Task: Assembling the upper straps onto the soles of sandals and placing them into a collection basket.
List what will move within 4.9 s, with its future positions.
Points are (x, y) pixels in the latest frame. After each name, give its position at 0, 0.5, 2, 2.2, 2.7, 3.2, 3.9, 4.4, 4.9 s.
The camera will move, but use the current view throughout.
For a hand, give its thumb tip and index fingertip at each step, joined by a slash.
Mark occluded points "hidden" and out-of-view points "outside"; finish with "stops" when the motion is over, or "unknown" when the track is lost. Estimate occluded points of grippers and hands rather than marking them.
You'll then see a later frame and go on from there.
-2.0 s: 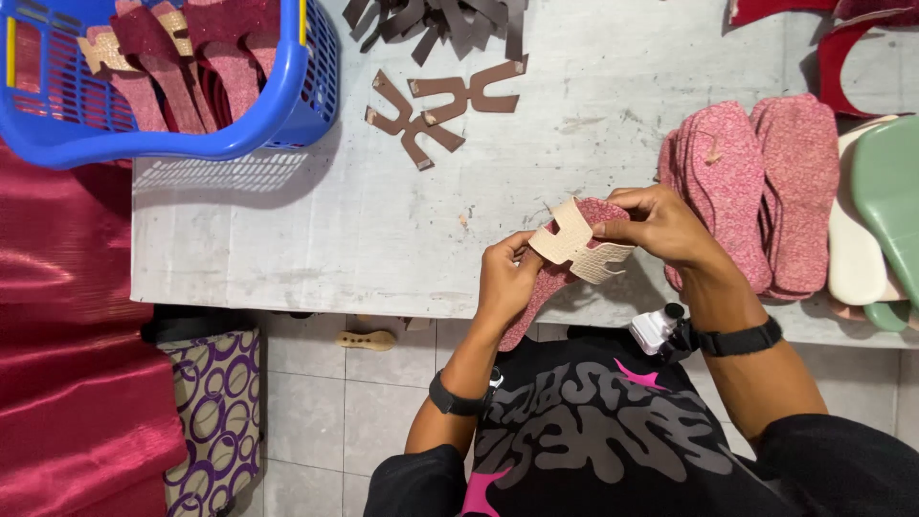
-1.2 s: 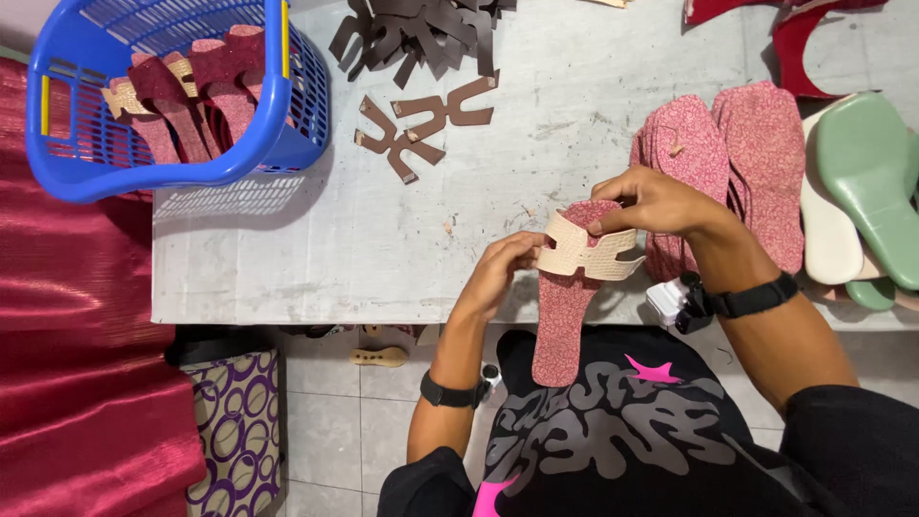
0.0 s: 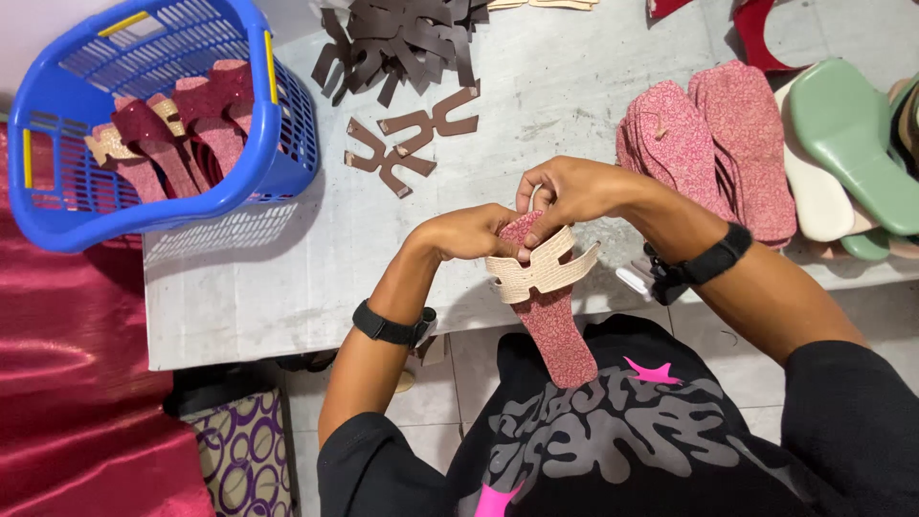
pink speckled sandal with cream H-shaped strap: (544, 296) (485, 299) (435, 288) (443, 285) (478, 282) (487, 285) (506, 302) (540, 291) (581, 272)
left hand: (528, 257)/(534, 253) (463, 252)/(461, 262) (396, 244)/(413, 239) (406, 245)/(422, 240) (442, 255)/(454, 248) (451, 263)/(464, 256) (467, 265)/(481, 273) (504, 248)/(518, 254) (544, 238)/(548, 223)
right hand: (535, 246)/(526, 215) (487, 183)/(488, 180) (429, 253)/(426, 241) (437, 249)/(432, 236) (469, 246)/(468, 239) (474, 259)/(478, 264) (501, 267)/(501, 276) (536, 250)/(532, 264) (576, 235)/(570, 231)

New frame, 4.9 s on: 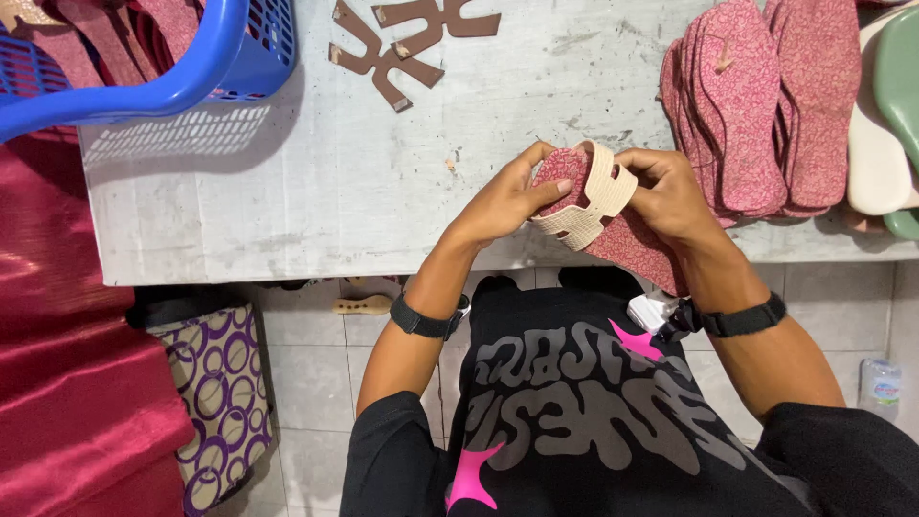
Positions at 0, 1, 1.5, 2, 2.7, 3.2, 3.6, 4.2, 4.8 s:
pink speckled sandal with cream H-shaped strap: (607, 225) (616, 203) (620, 198) (621, 185) stops
left hand: (571, 183)/(575, 164) (564, 163)/(571, 154) (568, 155)/(572, 138) (561, 145)/(567, 137) (553, 134)/(562, 131) (561, 133)/(569, 126) (564, 133)/(571, 132) (566, 132)/(571, 126) (562, 128)/(565, 127)
right hand: (605, 181)/(598, 175) (600, 166)/(592, 166) (602, 158)/(590, 163) (608, 141)/(597, 150) (597, 138)/(587, 151) (599, 152)/(595, 164) (598, 161)/(593, 173) (594, 161)/(587, 171) (593, 159)/(584, 169)

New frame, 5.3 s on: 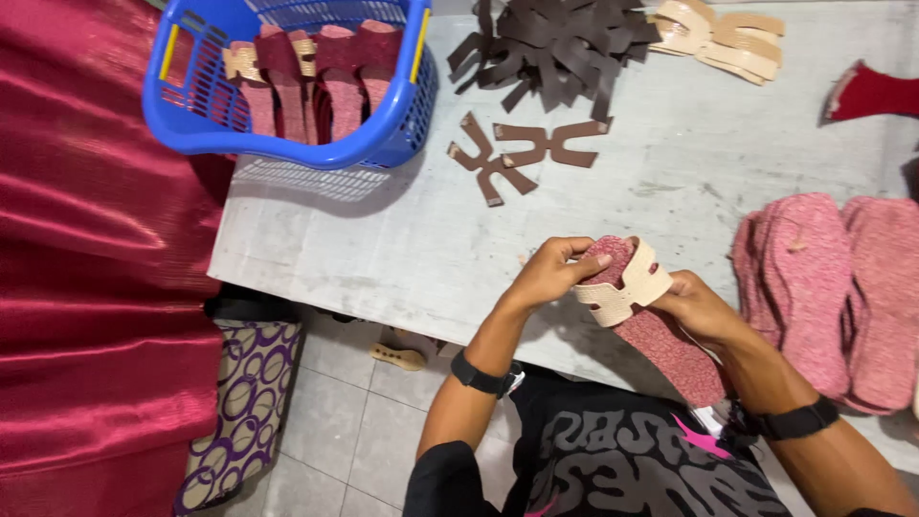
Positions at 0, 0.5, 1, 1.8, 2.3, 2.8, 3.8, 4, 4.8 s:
pink speckled sandal with cream H-shaped strap: (648, 319) (538, 288) (476, 282) (461, 271) (457, 279) (471, 280) (460, 276) (461, 279) (453, 263)
left hand: (609, 261)/(613, 259) (486, 236)/(495, 239) (435, 230)/(441, 233) (417, 218)/(419, 217) (417, 230)/(420, 225) (416, 201)/(433, 215) (416, 206)/(423, 217) (420, 209)/(427, 222) (418, 188)/(425, 201)
right hand: (641, 296)/(625, 293) (537, 271)/(529, 275) (481, 268)/(477, 269) (469, 251)/(462, 252) (459, 258)/(453, 255) (466, 257)/(460, 250) (477, 253)/(467, 252) (475, 258)/(467, 258) (455, 238)/(450, 234)

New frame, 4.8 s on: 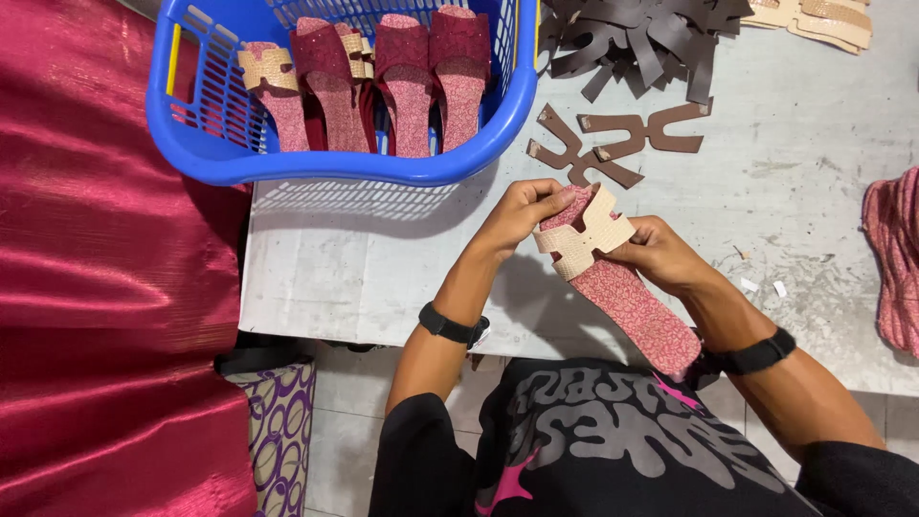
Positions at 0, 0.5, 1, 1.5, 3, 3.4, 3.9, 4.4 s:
pink speckled sandal with cream H-shaped strap: (613, 277) (606, 264) (603, 267) (604, 270) (595, 285) (577, 276) (542, 280) (507, 180)
left hand: (570, 196)/(571, 210) (572, 193)/(572, 202) (574, 203)/(571, 205) (583, 217)/(580, 212) (575, 232)/(576, 225) (571, 230)/(568, 214) (548, 228)/(535, 168) (393, 103)/(452, 100)
right hand: (604, 248)/(591, 244) (607, 241)/(603, 252) (599, 245)/(591, 252) (603, 250)/(595, 258) (593, 265)/(582, 265) (634, 216)/(611, 193) (551, 212)/(538, 202) (499, 48)/(477, 62)

